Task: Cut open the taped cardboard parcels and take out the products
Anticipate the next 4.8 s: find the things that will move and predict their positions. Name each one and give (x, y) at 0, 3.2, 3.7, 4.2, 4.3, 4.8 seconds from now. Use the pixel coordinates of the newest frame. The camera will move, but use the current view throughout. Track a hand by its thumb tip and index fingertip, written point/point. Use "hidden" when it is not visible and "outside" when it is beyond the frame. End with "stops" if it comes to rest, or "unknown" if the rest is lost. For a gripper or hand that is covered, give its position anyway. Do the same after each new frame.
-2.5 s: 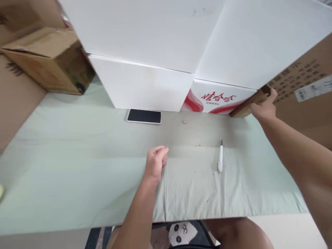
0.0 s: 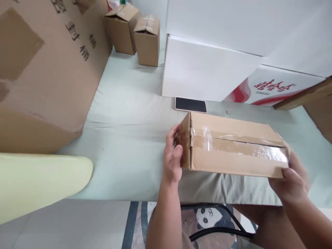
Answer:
cardboard parcel with green print: (231, 147) outside outside outside outside outside
left hand: (178, 142)/(176, 126) (290, 173)/(272, 157) (292, 173)/(268, 155) (294, 174)/(268, 154) (295, 173)/(267, 154) (291, 172)/(264, 154)

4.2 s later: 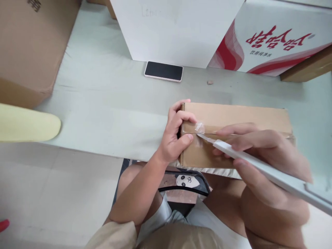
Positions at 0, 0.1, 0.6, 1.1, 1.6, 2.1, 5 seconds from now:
white utility knife: hidden (280, 182) (304, 169) (306, 181) (307, 181) (294, 180) hidden
cardboard parcel with green print: (233, 133) (236, 133) (239, 134) (241, 134) (242, 134) (240, 135) (243, 145)

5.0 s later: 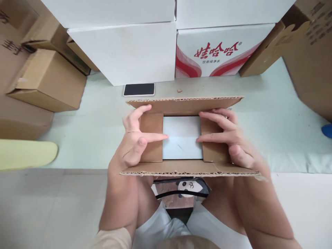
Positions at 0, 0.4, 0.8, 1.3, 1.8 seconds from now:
cardboard parcel with green print: (184, 138) (194, 132) (200, 128) (194, 126) (177, 132)
light blue product box: (182, 137) (182, 137) (182, 137) (178, 151) (170, 134)
right hand: (229, 151)/(197, 144) (255, 139)/(220, 127) (250, 135)/(256, 138) (153, 146)/(152, 150) (176, 138)/(163, 143)

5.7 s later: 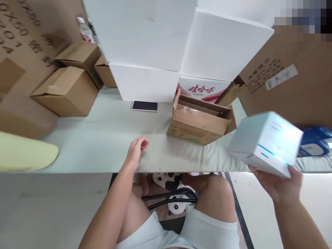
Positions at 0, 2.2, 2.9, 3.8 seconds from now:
cardboard parcel with green print: (200, 121) (206, 128) (241, 110) (230, 97)
left hand: (145, 139)/(147, 143) (149, 121)/(151, 129) (152, 121)/(155, 128) (151, 119)/(153, 127)
right hand: (287, 156)/(274, 143) (237, 140)/(234, 135) (263, 128)/(261, 122) (224, 102)/(220, 104)

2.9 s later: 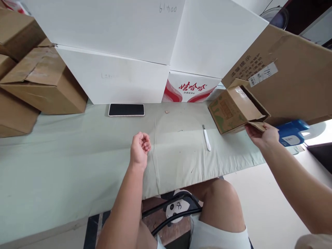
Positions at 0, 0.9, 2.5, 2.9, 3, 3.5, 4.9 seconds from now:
white utility knife: (207, 138) (207, 138) (207, 138) (207, 138) (207, 138) (207, 138) (216, 158)
cardboard parcel with green print: (236, 109) (220, 99) stops
small taped cardboard parcel: hidden hidden (145, 144) (179, 153) (178, 149) (179, 148) (186, 146)
left hand: (142, 132)/(146, 141) (140, 129)/(144, 140) (65, 155)/(71, 151) (144, 134)/(145, 132) (142, 129)/(145, 133) (156, 150)/(153, 139) (170, 156)/(163, 138)
right hand: (259, 127)/(257, 121) (218, 101)/(214, 103) (170, 148)/(165, 135) (199, 140)/(197, 139) (201, 140)/(197, 140) (205, 140)/(204, 138) (197, 157)/(196, 158)

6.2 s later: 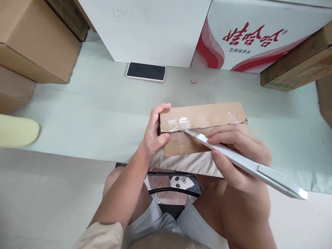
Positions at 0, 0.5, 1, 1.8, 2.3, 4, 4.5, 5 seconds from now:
white utility knife: (249, 165) (253, 169) (266, 172) (308, 153) (260, 133) (248, 179) (252, 173) (245, 183)
right hand: (208, 150)/(205, 149) (212, 153)/(211, 163) (222, 151)/(216, 158) (277, 136)/(285, 133) (227, 128)/(243, 116) (208, 155)/(216, 163) (221, 149)/(226, 157) (215, 161)/(209, 171)

